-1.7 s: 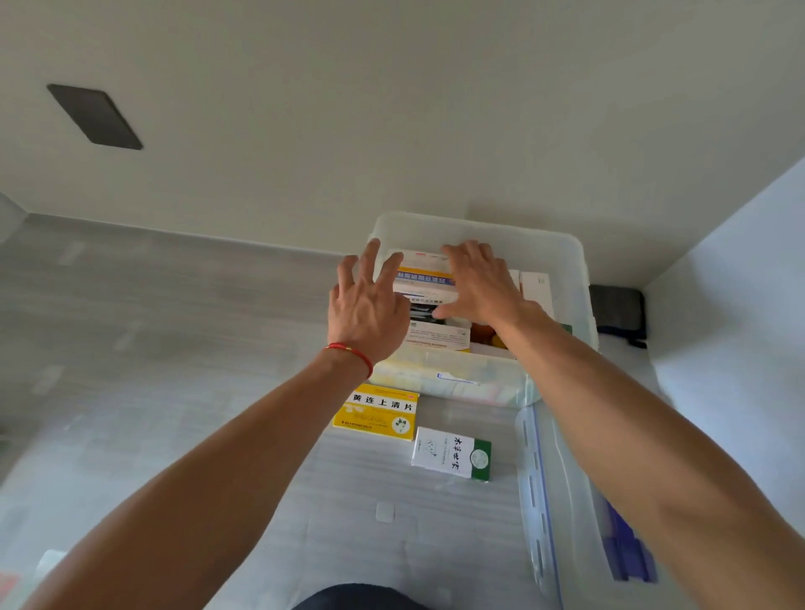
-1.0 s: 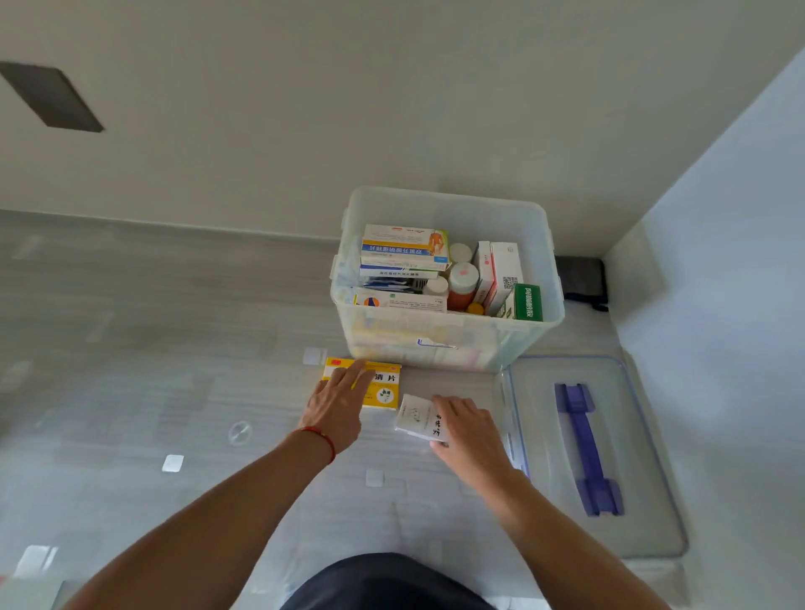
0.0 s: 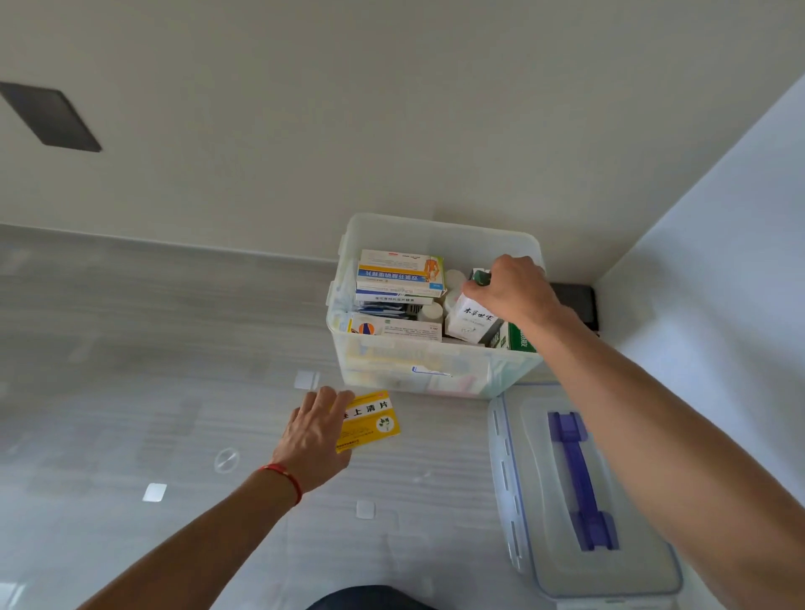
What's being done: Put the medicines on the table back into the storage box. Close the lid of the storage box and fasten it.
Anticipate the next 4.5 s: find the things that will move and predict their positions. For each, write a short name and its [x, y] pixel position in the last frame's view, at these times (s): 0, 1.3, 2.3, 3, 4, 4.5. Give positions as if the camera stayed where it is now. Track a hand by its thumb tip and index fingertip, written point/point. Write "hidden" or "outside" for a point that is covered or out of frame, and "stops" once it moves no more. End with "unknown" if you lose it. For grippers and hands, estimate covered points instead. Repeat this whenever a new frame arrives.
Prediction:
yellow medicine box: [361, 421] [465, 287] [470, 288] [470, 288] hidden hidden
white and green medicine box: [475, 311] [462, 325] [462, 325] [462, 325] hidden hidden
clear lid with purple handle: [585, 484] [585, 484] [601, 495] [661, 497] [443, 273] [446, 278]
left hand: [347, 449]/[353, 398] [450, 299]/[460, 262] [472, 418]/[498, 392] [460, 387]/[485, 353] [337, 264]/[308, 253] [346, 253]/[323, 233]
right hand: [465, 285]/[498, 295] [531, 287]/[522, 294] [586, 474]/[591, 464] [672, 462]/[669, 459] [456, 254]/[441, 255] [542, 275]/[531, 291]

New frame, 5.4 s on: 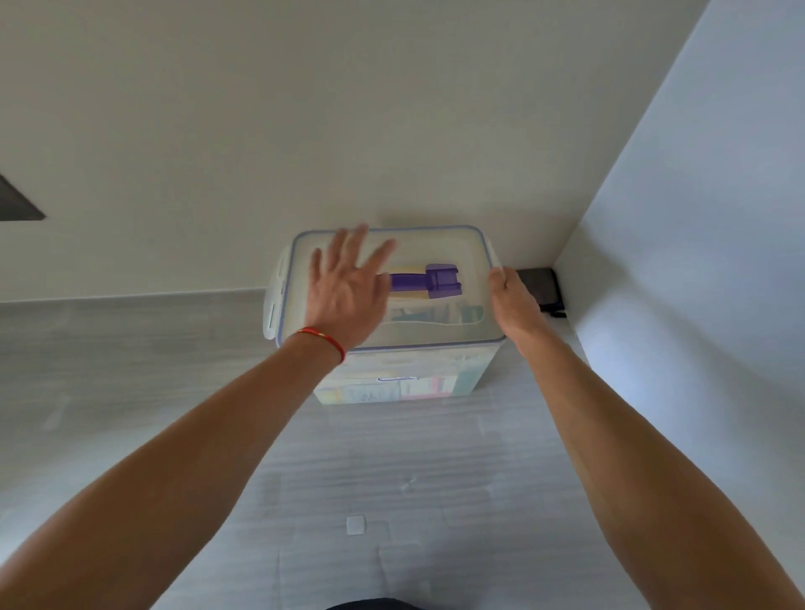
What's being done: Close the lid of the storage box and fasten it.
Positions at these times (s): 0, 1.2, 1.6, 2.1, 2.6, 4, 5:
left hand: [380, 277]/[388, 240] [414, 290]/[401, 252] [383, 254]/[370, 228] [372, 230]/[360, 238] [347, 251]/[333, 228] [355, 366]/[326, 298] [349, 355]/[328, 300]
right hand: [499, 267]/[496, 280] [428, 230]/[439, 230] [422, 236]/[422, 230] [396, 230]/[401, 238] [396, 224]/[406, 239] [440, 356]/[444, 297] [441, 347]/[445, 293]

